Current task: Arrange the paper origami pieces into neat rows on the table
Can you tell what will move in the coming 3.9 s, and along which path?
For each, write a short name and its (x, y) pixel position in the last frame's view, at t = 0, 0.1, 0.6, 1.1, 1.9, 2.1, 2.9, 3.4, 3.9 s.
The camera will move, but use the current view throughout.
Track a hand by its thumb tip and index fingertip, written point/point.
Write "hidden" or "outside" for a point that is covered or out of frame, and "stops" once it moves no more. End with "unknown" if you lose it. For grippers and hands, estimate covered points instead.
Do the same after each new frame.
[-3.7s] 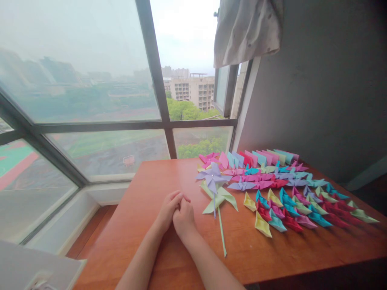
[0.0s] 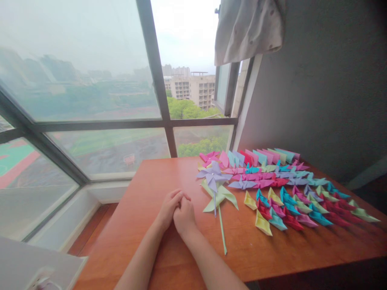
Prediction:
left hand: (185, 194)/(188, 200) (185, 194)/(188, 201) (185, 194)/(188, 200) (185, 194)/(189, 200) (186, 194)/(188, 200) (185, 194)/(188, 200) (186, 194)/(188, 200) (202, 202)/(201, 209) (215, 200)/(210, 209)
right hand: (178, 204)/(172, 202) (178, 204)/(172, 202) (179, 203)/(172, 200) (179, 204)/(173, 202) (179, 204)/(173, 201) (179, 204)/(173, 200) (179, 207)/(173, 202) (230, 217)/(228, 226) (230, 224)/(228, 231)

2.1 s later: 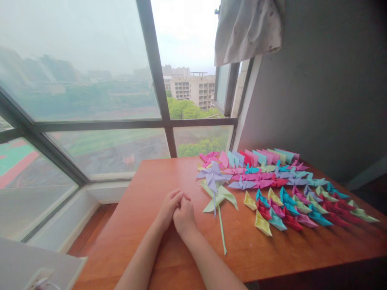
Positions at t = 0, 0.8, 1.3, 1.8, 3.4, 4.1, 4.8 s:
purple paper pinwheel: (213, 175) (213, 175) (213, 175) (212, 174) (148, 166) stops
green paper pinwheel: (219, 197) (219, 197) (219, 197) (219, 197) (219, 197) (219, 195) (176, 180)
left hand: (185, 194)/(188, 201) (186, 194)/(188, 201) (202, 203)/(201, 210) (215, 201)/(210, 209) (152, 182)/(149, 192) (225, 224)/(222, 229) (177, 213)/(175, 222)
right hand: (178, 204)/(172, 200) (178, 207)/(172, 203) (230, 217)/(227, 226) (230, 224)/(228, 232) (230, 225)/(227, 231) (236, 224)/(230, 227) (234, 225)/(228, 227)

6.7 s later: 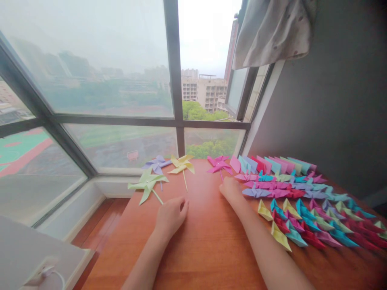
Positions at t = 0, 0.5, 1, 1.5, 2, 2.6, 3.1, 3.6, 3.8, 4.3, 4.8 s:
magenta paper pinwheel: (220, 164) (179, 171) (137, 212) stops
bunch of yellow, blue and red paper boats: (284, 223) (284, 223) (284, 223) (284, 223) (284, 222) (275, 234) (272, 228) (213, 194) (188, 172) (175, 173) (172, 177)
left hand: (186, 202)/(183, 212) (195, 221)/(192, 228) (201, 239)/(200, 247) (235, 239)/(240, 233) (280, 253)/(271, 210) (276, 264)/(269, 214) (275, 257)/(275, 217) (211, 198)/(212, 185) (188, 176)/(189, 168) (175, 177)/(174, 173) (190, 185)/(190, 184)
right hand: (219, 184)/(224, 180) (203, 200)/(201, 197) (199, 210)/(197, 211) (294, 230)/(286, 226) (305, 222)/(303, 212) (297, 225)/(291, 216) (277, 226)/(273, 216) (219, 189)/(219, 184) (193, 169)/(193, 166) (210, 179)/(208, 172) (285, 189)/(281, 183)

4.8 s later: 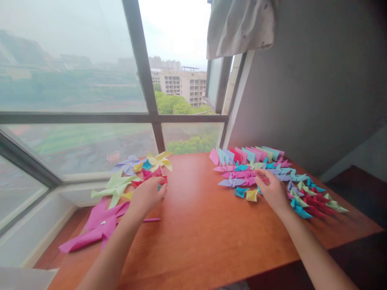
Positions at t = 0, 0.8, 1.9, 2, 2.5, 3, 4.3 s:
lavender paper crane: (232, 182) (218, 183) (153, 208) (153, 208) (156, 206) (147, 214) (147, 214)
magenta paper cranes: (238, 175) (225, 175) (168, 175) stops
pink paper crane: (224, 168) (224, 168) (212, 166) (211, 169) (161, 171) (148, 189) (148, 189)
bunch of small blue, yellow and red origami: (251, 193) (251, 193) (251, 193) (251, 193) (251, 193) (243, 192) (251, 193)
left hand: (165, 184)/(166, 184) (210, 197)/(212, 186) (146, 203)/(144, 197) (149, 202)/(148, 197) (155, 207)/(156, 200) (182, 206)/(186, 197) (246, 200)/(248, 198)
right hand: (256, 177)/(253, 172) (227, 176)/(226, 178) (211, 163)/(214, 158) (212, 165)/(212, 164) (171, 169)/(165, 163) (242, 181)/(238, 175) (256, 185)/(252, 184)

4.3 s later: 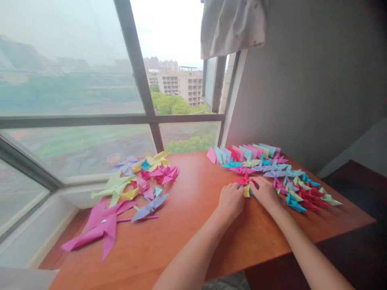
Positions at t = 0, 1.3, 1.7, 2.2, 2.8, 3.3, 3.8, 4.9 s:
bunch of small blue, yellow and red origami: (247, 189) (166, 202) stops
bunch of green, red and blue paper boats: (296, 196) (296, 196) (292, 194) (269, 199) (264, 196) (265, 201) (251, 201) (146, 169)
left hand: (242, 196)/(244, 195) (153, 209)/(155, 202) (218, 222)/(223, 212) (234, 229)/(235, 211) (273, 234)/(256, 191) (280, 229)/(260, 191) (252, 217)/(247, 187) (140, 177)/(139, 163)
right hand: (252, 181)/(248, 181) (231, 190)/(227, 185) (291, 190)/(287, 189) (268, 198)/(265, 190) (269, 183)/(266, 179) (271, 190)/(267, 189) (255, 193)/(250, 187) (155, 151)/(155, 150)

